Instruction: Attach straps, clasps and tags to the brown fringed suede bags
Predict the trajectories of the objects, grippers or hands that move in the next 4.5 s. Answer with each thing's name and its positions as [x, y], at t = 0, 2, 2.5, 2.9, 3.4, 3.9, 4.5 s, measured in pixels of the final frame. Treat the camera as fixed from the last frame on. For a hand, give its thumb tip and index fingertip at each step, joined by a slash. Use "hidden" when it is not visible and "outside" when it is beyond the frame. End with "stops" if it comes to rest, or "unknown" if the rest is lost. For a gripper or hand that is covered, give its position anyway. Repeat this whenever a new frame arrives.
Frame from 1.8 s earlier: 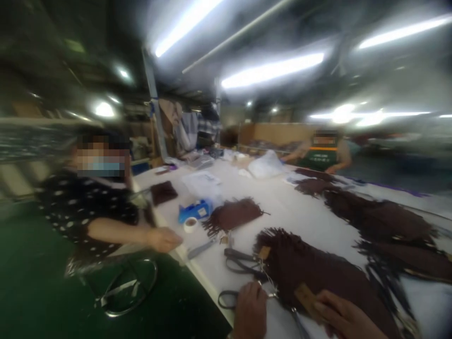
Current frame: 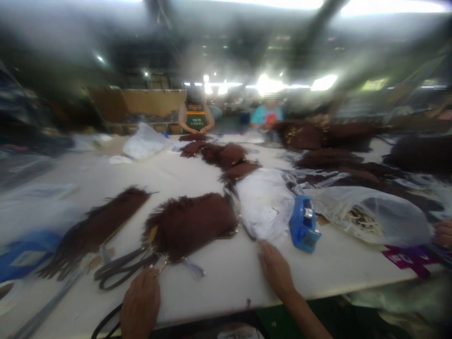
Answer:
dark wrist strap with clasp: [110, 321] hidden hidden hidden [126, 307] stops
clear plastic sleeve: hidden [269, 237] [271, 235] [260, 258] [212, 317] outside outside
right hand: [263, 254]/[259, 243] [268, 238]/[267, 234] [270, 241]/[269, 245] [262, 263]/[264, 269] [217, 298]/[219, 303] [151, 308]/[162, 318] outside

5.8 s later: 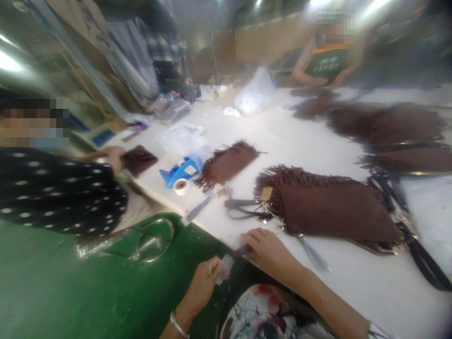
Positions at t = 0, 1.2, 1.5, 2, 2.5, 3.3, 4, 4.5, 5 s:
dark wrist strap with clasp: [240, 251] [242, 254] [243, 258] [244, 264] [247, 269] [251, 271] [251, 269] [252, 269] [255, 263]
clear plastic sleeve: [225, 268] [228, 268] [228, 270] [232, 271] [239, 275] [246, 278] [247, 275] [249, 274] [241, 280]
left hand: [224, 263]/[227, 277] [227, 264]/[229, 274] [228, 265]/[229, 275] [232, 267]/[238, 267] [244, 275]/[248, 269] [246, 274]/[252, 270] [247, 277]/[245, 255] [251, 273]/[252, 252] [241, 271]/[242, 256]
right hand: [249, 254]/[243, 241] [252, 256]/[255, 257] [253, 260]/[256, 260] [253, 262]/[255, 261] [254, 260]/[258, 262] [254, 264]/[257, 265] [259, 263]/[262, 266] [259, 263]/[258, 265] [280, 247]/[274, 246]

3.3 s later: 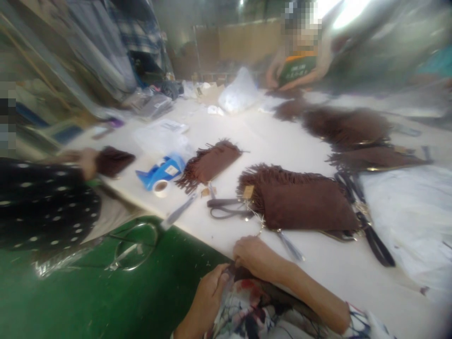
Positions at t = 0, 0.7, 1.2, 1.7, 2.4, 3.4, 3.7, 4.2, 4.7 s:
dark wrist strap with clasp: [232, 269] [232, 267] [233, 267] [237, 261] [247, 260] [253, 252] [257, 252] [261, 253] [256, 259]
clear plastic sleeve: [227, 277] [228, 274] [230, 273] [222, 280] [245, 266] [249, 256] [254, 265] [259, 262] [254, 265]
left hand: [227, 273]/[233, 269] [228, 276]/[227, 254] [231, 272]/[233, 251] [222, 271]/[224, 255] [244, 256]/[243, 244] [259, 257]/[249, 233] [262, 255]/[251, 231] [266, 249]/[256, 230] [269, 241]/[261, 226]
right hand: [235, 262]/[238, 263] [239, 262]/[242, 264] [240, 261]/[239, 263] [259, 243]/[254, 243] [261, 239]/[260, 244] [268, 236]/[267, 243] [269, 237]/[268, 243] stops

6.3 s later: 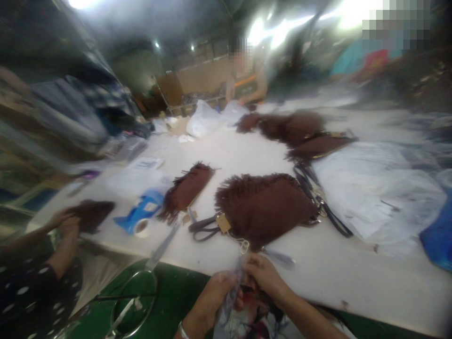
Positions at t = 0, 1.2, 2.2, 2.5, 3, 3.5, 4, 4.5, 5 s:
dark wrist strap with clasp: [233, 291] [236, 256] [242, 253] [242, 256] [243, 256] [246, 254] [239, 289] [228, 300] [222, 301]
clear plastic sleeve: [229, 301] [233, 260] [239, 258] [239, 260] [242, 260] [243, 259] [235, 303] [225, 322] [215, 324]
left hand: [237, 274]/[240, 287] [231, 266]/[231, 265] [238, 262]/[238, 267] [239, 264]/[238, 269] [240, 263]/[239, 267] [242, 261]/[240, 259] [254, 262]/[248, 267] [249, 261]/[245, 269] [249, 265]/[247, 269]
right hand: [245, 262]/[246, 268] [252, 244]/[249, 250] [260, 248]/[252, 246] [259, 250]/[250, 247] [259, 254]/[250, 249] [260, 255]/[251, 251] [257, 252]/[252, 250] [256, 251]/[253, 248] [254, 267]/[243, 257]

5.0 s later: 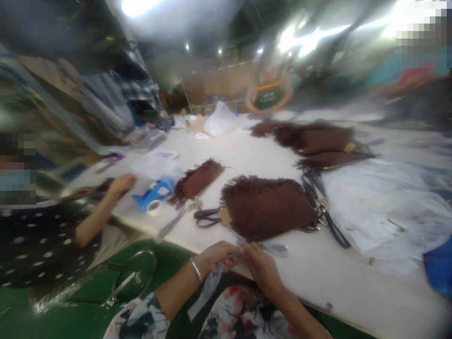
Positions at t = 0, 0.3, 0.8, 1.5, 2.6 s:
dark wrist strap with clasp: [215, 277] [213, 277] [220, 279] [226, 274] [229, 278]
clear plastic sleeve: [206, 293] [203, 288] [211, 291] [217, 290] [220, 292]
right hand: [248, 255]/[239, 245] [245, 254]/[241, 255] [247, 254]/[244, 258] [249, 253]/[246, 258] [250, 256]/[248, 260]

